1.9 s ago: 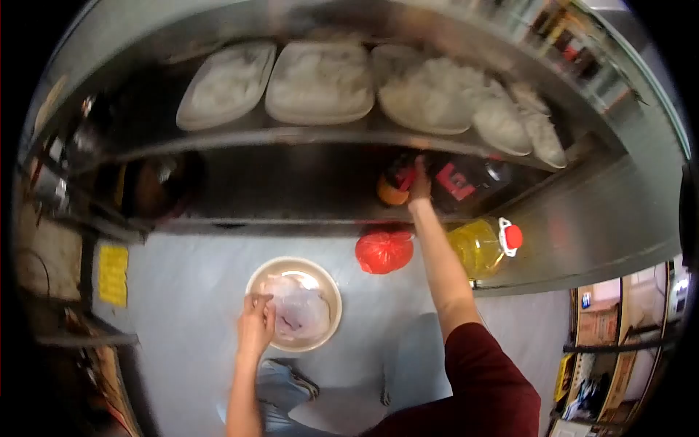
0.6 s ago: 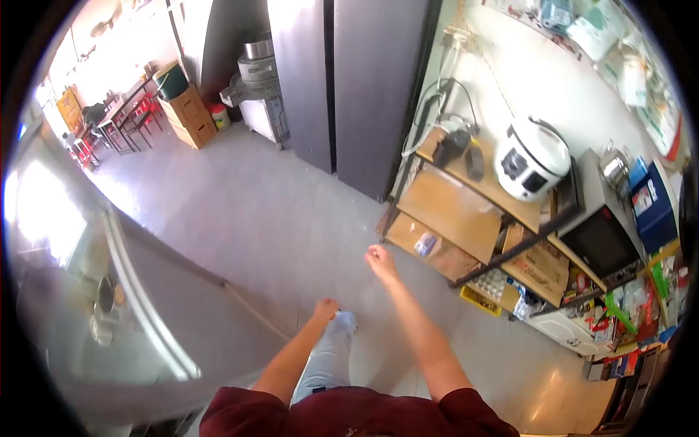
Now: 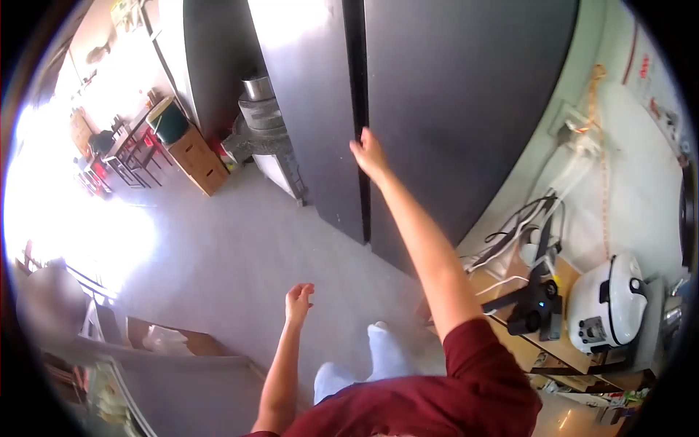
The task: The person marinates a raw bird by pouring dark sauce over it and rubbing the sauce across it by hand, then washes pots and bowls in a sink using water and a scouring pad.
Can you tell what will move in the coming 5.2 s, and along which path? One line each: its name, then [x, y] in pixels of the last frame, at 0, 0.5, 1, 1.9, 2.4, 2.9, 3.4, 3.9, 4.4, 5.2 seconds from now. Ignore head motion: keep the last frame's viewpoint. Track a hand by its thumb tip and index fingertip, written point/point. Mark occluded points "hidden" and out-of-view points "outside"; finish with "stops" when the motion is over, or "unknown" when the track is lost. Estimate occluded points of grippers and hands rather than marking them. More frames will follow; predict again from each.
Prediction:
gray refrigerator door: [317, 120] [322, 104] [238, 113] [221, 108] [239, 97] [313, 113] hidden hidden hidden hidden
steel bowl of brown mixture: hidden hidden [346, 65] [347, 60] [298, 113] [346, 430] hidden hidden hidden hidden
left hand: [309, 286]/[313, 286] [236, 209]/[241, 213] [224, 125]/[219, 124] [211, 128]/[205, 126] [205, 133]/[208, 134] [321, 201]/[332, 183] outside unknown
right hand: [351, 143]/[363, 130] [340, 102]/[353, 105] [326, 210]/[334, 209] [372, 73]/[378, 80] [320, 163]/[321, 163] [324, 436]/[330, 432] outside unknown

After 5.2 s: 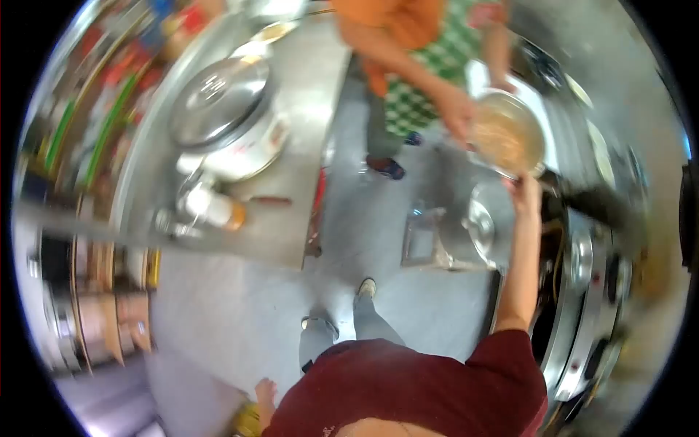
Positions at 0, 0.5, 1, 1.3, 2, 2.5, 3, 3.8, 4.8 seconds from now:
dark sauce bottle: outside outside outside outside outside outside outside outside [312, 431]
left hand: [272, 377]/[270, 375] [316, 401]/[319, 398] outside/[417, 436] outside outside outside outside outside outside
right hand: [520, 169]/[517, 170] [432, 164]/[433, 175] [267, 378]/[262, 370] [242, 416]/[239, 412] outside outside outside outside/[311, 436] [316, 433]/[308, 430]

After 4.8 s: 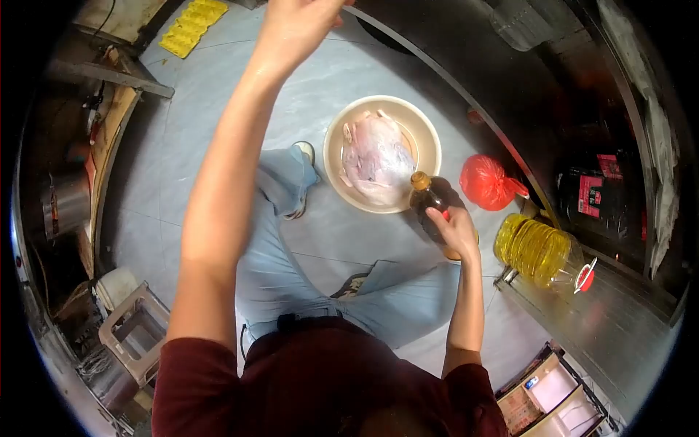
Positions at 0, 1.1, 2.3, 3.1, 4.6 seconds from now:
beige plastic basin: [382, 154] [382, 154] [382, 154] [418, 195] outside
whole raw bird: [377, 156] [377, 156] [377, 156] [419, 201] outside
dark sauce bottle: [436, 212] [438, 225] [559, 140] [551, 143] hidden
left hand: outside [441, 210]/[438, 190] [366, 137]/[356, 128] [438, 172]/[420, 172] outside
right hand: [429, 210]/[443, 225] [429, 234]/[435, 247] [573, 143]/[577, 142] [417, 263]/[419, 253] outside

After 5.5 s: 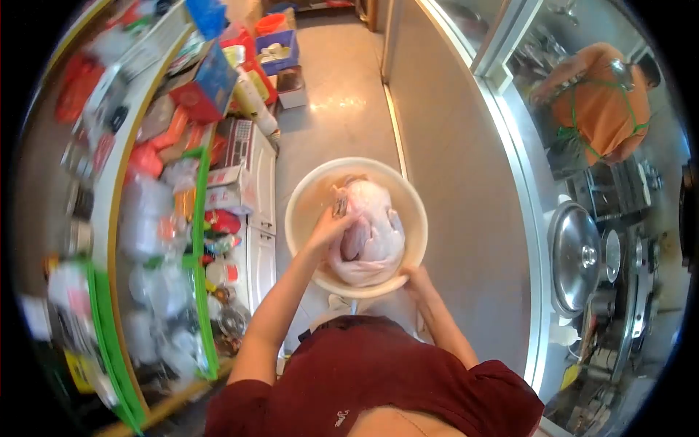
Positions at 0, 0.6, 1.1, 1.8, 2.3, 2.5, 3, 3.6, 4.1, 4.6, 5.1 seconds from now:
beige plastic basin: [356, 227] [364, 53] outside outside outside outside outside outside outside outside outside
whole raw bird: [366, 231] [370, 56] outside outside outside outside outside outside outside outside outside
left hand: [355, 214]/[353, 206] [359, 47]/[366, 57] outside outside outside outside outside outside outside outside outside
right hand: [401, 271]/[397, 258] [395, 65]/[394, 67] [376, 2]/[377, 4] outside outside outside outside outside outside outside outside

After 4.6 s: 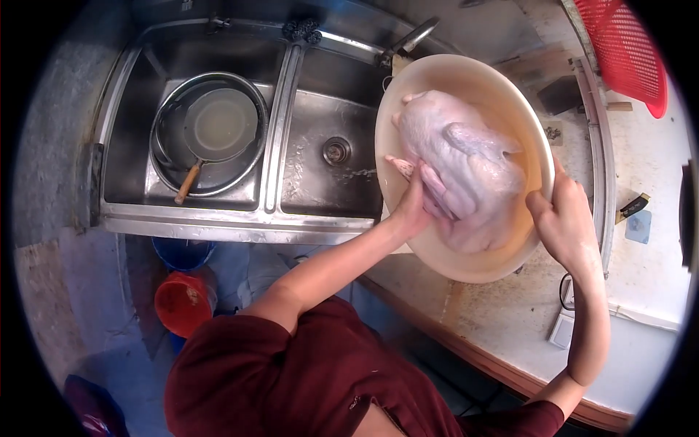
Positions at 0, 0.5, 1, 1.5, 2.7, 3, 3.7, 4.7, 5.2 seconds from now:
beige plastic basin: [464, 168] [477, 185] [474, 199] [469, 194] [467, 177] [463, 178] [463, 178] [407, 227] [388, 358]
whole raw bird: [459, 167] [473, 188] [468, 203] [465, 200] [461, 181] [458, 183] [458, 184] [411, 236] [387, 359]
left hand: [415, 158]/[445, 159] [429, 177]/[467, 178] [427, 191]/[467, 189] [423, 188]/[466, 190] [420, 177]/[462, 181] [422, 179]/[460, 180] [420, 179]/[459, 180] [450, 228]/[466, 203] [423, 315]/[424, 302]
right hand: [540, 194]/[545, 150] [566, 199]/[554, 156] [561, 212]/[554, 189] [555, 209]/[545, 174] [548, 182]/[539, 153] [544, 182]/[536, 152] [543, 182]/[533, 149] [412, 304]/[413, 287] [359, 394]/[364, 385]

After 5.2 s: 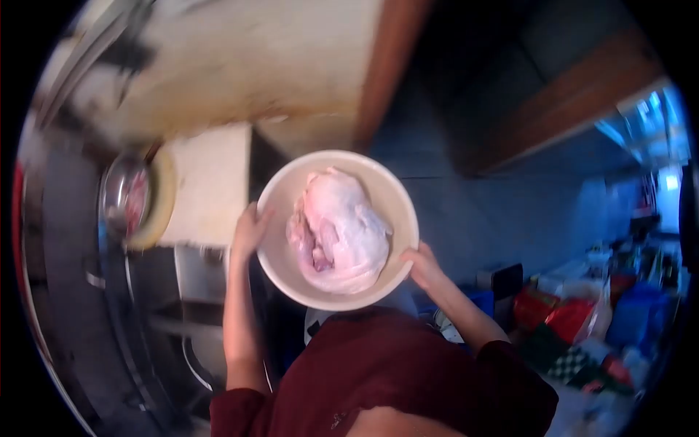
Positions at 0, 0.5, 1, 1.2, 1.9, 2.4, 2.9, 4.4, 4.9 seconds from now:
beige plastic basin: [337, 231] [546, 228] [600, 233] [613, 240] [634, 214] [641, 221] [645, 210] [634, 143] [628, 135]
whole raw bird: [340, 232] [547, 229] [600, 231] [613, 239] [633, 214] [641, 220] [644, 210] [634, 143] [629, 136]
left hand: [268, 208]/[260, 204] [544, 181]/[538, 175] [610, 202]/[607, 199] [621, 217]/[619, 215] [640, 197]/[637, 197] [646, 207]/[644, 206] [648, 198]/[646, 198] [631, 131]/[630, 131] [625, 124]/[624, 125]
right hand: [402, 256]/[397, 242] [545, 269]/[543, 261] [588, 267]/[588, 265] [605, 266]/[603, 266] [629, 235]/[628, 235] [638, 237]/[638, 237] [643, 224]/[643, 224] [637, 152]/[636, 151] [632, 142]/[631, 143]

